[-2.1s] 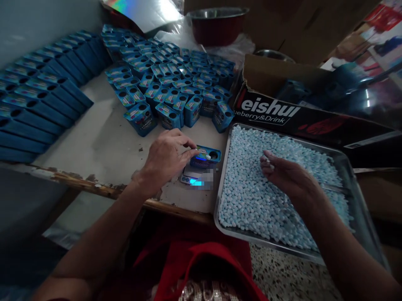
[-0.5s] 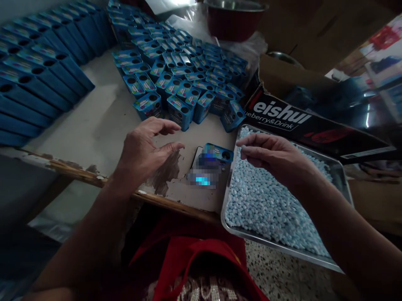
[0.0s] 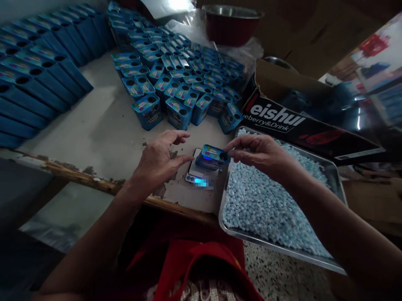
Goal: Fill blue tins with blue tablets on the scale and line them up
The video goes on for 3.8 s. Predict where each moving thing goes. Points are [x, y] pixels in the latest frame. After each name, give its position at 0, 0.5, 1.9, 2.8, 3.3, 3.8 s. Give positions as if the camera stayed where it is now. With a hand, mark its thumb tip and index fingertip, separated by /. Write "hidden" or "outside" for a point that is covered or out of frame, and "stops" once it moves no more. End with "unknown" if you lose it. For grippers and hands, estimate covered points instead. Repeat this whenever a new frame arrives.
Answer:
left hand: [191, 155]/[189, 136] [189, 154]/[188, 140] [175, 154]/[173, 145] [193, 150]/[192, 145] [223, 152]/[222, 151] [189, 134]/[187, 133]
right hand: [227, 155]/[224, 154] [223, 157]/[218, 155] [221, 155]/[220, 152] [244, 137]/[242, 133] [270, 156]/[268, 152] [233, 167]/[231, 166]

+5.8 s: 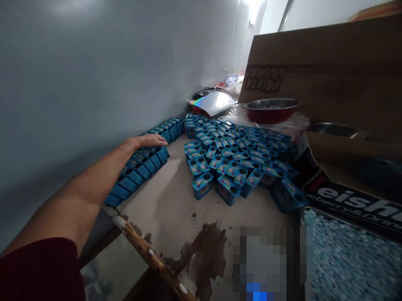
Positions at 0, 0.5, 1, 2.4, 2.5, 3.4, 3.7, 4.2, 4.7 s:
blue tin: hidden [191, 147] hidden [276, 259] stops
handful of pale blue tablets: hidden hidden hidden outside [362, 300] [326, 265] [310, 262] [387, 280] hidden
left hand: [172, 138]/[167, 140] [194, 151]/[196, 144] unknown

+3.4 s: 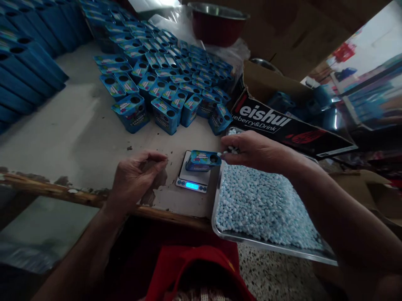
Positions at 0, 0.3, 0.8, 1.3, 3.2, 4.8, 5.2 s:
blue tin: [203, 161] [203, 161] [203, 161] [203, 161] outside hidden hidden
handful of pale blue tablets: [230, 150] [222, 152] [257, 149] hidden hidden hidden hidden
left hand: [167, 163]/[164, 159] [170, 161]/[169, 156] [168, 163]/[168, 158] [179, 162]/[175, 149] [79, 11]/outside [131, 127]/[128, 108] [152, 151]/[149, 128]
right hand: [222, 158]/[229, 160] [217, 160]/[217, 160] [248, 142]/[252, 147] [229, 157]/[222, 156] [206, 140]/[204, 140] [234, 198]/[230, 188] [253, 188]/[250, 191]

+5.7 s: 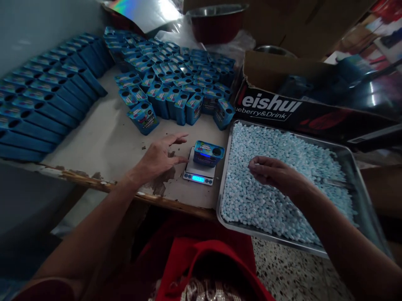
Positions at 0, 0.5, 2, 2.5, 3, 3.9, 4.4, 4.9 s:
blue tin: [208, 155] [208, 155] [208, 155] [227, 150] [228, 148] [215, 151] [204, 149] [202, 155]
left hand: [189, 158]/[188, 133] [187, 160]/[186, 138] [205, 160]/[207, 129] [223, 150]/[236, 148] [227, 152]/[229, 141] [216, 159]/[228, 157] [207, 154]/[200, 142] [177, 157]/[171, 142]
right hand: [251, 165]/[252, 170] [225, 150]/[220, 151] [235, 152]/[234, 153] [252, 145]/[242, 148] [250, 150]/[241, 154] [239, 144]/[228, 146] [233, 162]/[233, 154] [204, 106]/[198, 101]

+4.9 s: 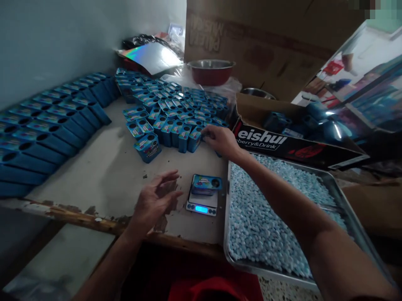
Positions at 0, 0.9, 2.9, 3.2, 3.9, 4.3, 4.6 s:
blue tin: [207, 186] [210, 189] hidden hidden [179, 187] [175, 189] [167, 189]
blue tin: [195, 139] [224, 162] [210, 187] stops
left hand: [183, 189]/[176, 173] [208, 192]/[213, 179] unknown
right hand: [206, 139]/[200, 133] [229, 165]/[231, 166] [256, 192]/[253, 188] [247, 208]/[246, 199] [209, 194]/[209, 173] [227, 199]/[225, 181] [239, 204]/[240, 194]

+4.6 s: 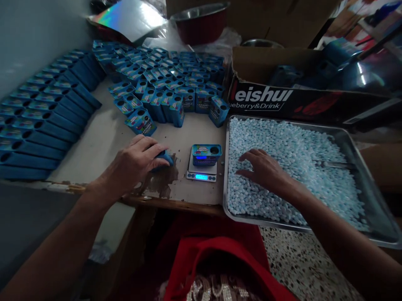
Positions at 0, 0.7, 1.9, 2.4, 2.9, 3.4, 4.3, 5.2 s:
blue tin: [206, 155] [207, 155] [246, 154] [201, 153] [202, 156] [202, 156] [246, 139] [199, 151]
left hand: [170, 160]/[170, 150] [205, 155]/[205, 143] [242, 155]/[248, 141] [196, 153]/[199, 137] [171, 142]/[170, 125] [186, 149]/[185, 129] [243, 155]/[256, 156] [204, 155]/[193, 143]
right hand: [239, 170]/[239, 162] [247, 166]/[255, 172] [292, 141]/[291, 152] [256, 170]/[255, 167] [253, 174]/[251, 175] [250, 164]/[250, 165] [258, 147]/[249, 149] [262, 153]/[256, 154]

